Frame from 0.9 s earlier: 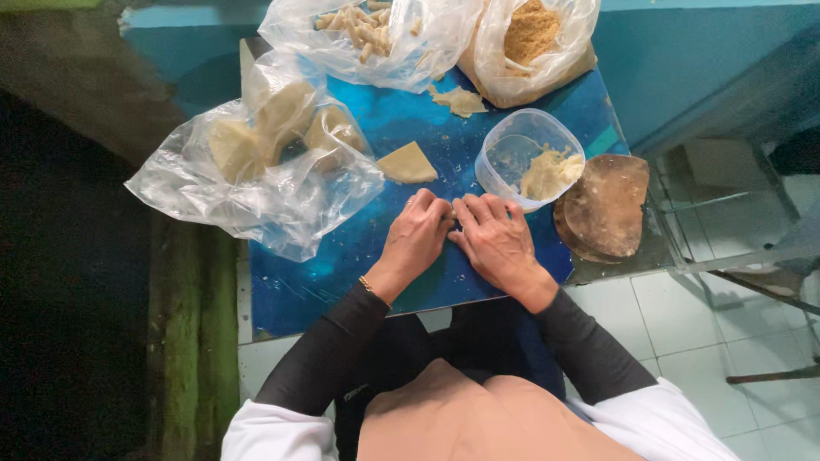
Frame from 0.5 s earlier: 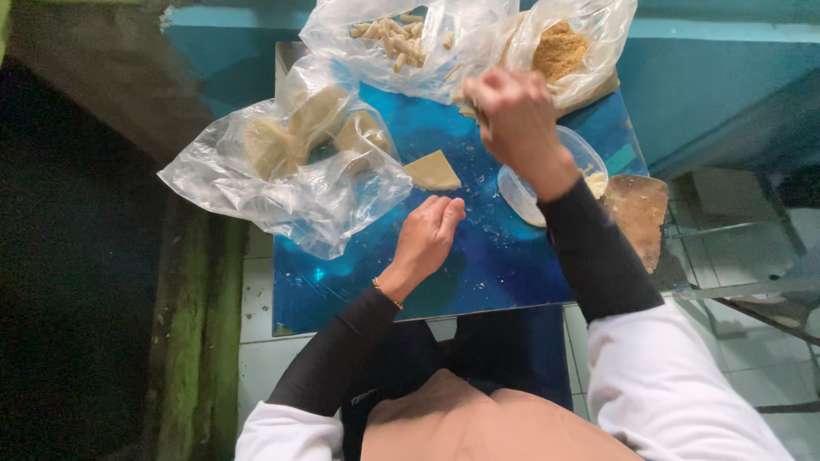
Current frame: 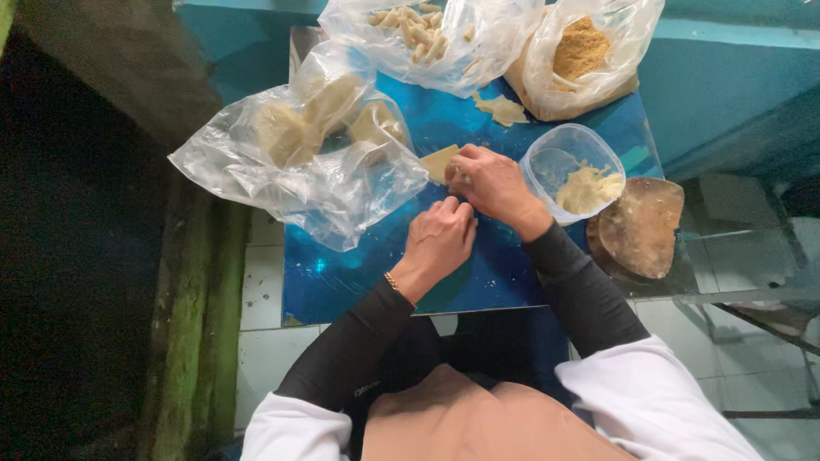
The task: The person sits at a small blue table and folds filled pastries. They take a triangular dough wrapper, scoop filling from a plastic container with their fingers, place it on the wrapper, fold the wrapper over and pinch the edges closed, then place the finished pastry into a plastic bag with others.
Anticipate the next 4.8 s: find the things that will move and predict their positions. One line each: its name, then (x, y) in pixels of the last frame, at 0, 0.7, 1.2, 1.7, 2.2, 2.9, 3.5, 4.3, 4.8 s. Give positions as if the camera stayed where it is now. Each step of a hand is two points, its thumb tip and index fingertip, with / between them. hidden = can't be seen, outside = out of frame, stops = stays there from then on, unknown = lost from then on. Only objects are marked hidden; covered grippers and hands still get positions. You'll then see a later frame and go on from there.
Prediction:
triangular dough wrapper: (438, 163) (432, 159) (465, 113) (480, 249) (499, 261) stops
left hand: (474, 221)/(463, 222) (441, 202)/(441, 163) (441, 199)/(434, 173) (441, 213)/(442, 204) (465, 286)/(466, 272) (471, 286)/(468, 276) (467, 281)/(470, 266) (467, 280)/(468, 268) (467, 289)/(467, 278)
right hand: (453, 187)/(451, 178) (445, 157)/(445, 157) (477, 103)/(479, 106) (497, 267)/(480, 254) (556, 237)/(561, 200) (570, 224)/(573, 220) (516, 259)/(491, 236) (553, 235)/(562, 204) (610, 166)/(602, 150)

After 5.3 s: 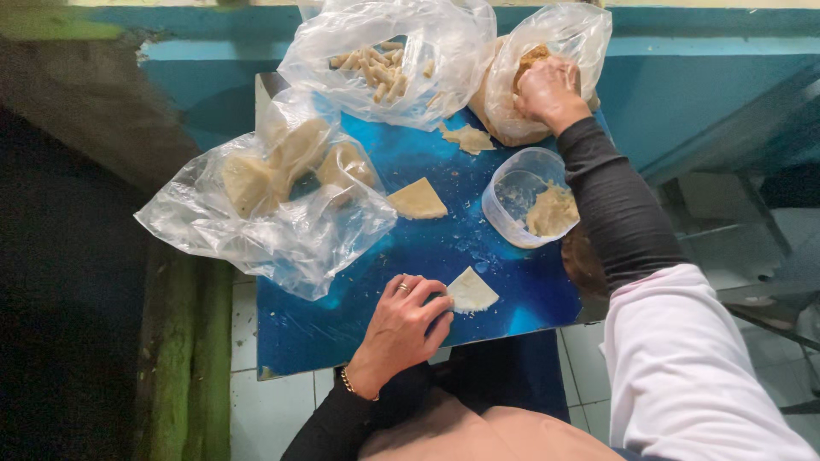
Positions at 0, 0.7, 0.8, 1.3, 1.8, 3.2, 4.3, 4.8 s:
small white plastic spoon: (536, 97) (546, 87) (547, 89) (485, 268) (484, 276) hidden hidden hidden
left hand: (448, 316)/(447, 306) (445, 313)/(441, 302) (444, 310)/(441, 300) (448, 303)/(457, 276) (451, 313)/(465, 282) (439, 296)/(441, 284) (448, 298)/(441, 285) (446, 304)/(450, 297)
right hand: (521, 96)/(531, 89) (572, 75)/(573, 81) (574, 81)/(573, 89) (507, 259)/(507, 258) (500, 268)/(500, 264) (530, 91)/(526, 72) (478, 286)/(487, 269) (465, 311)/(462, 291)

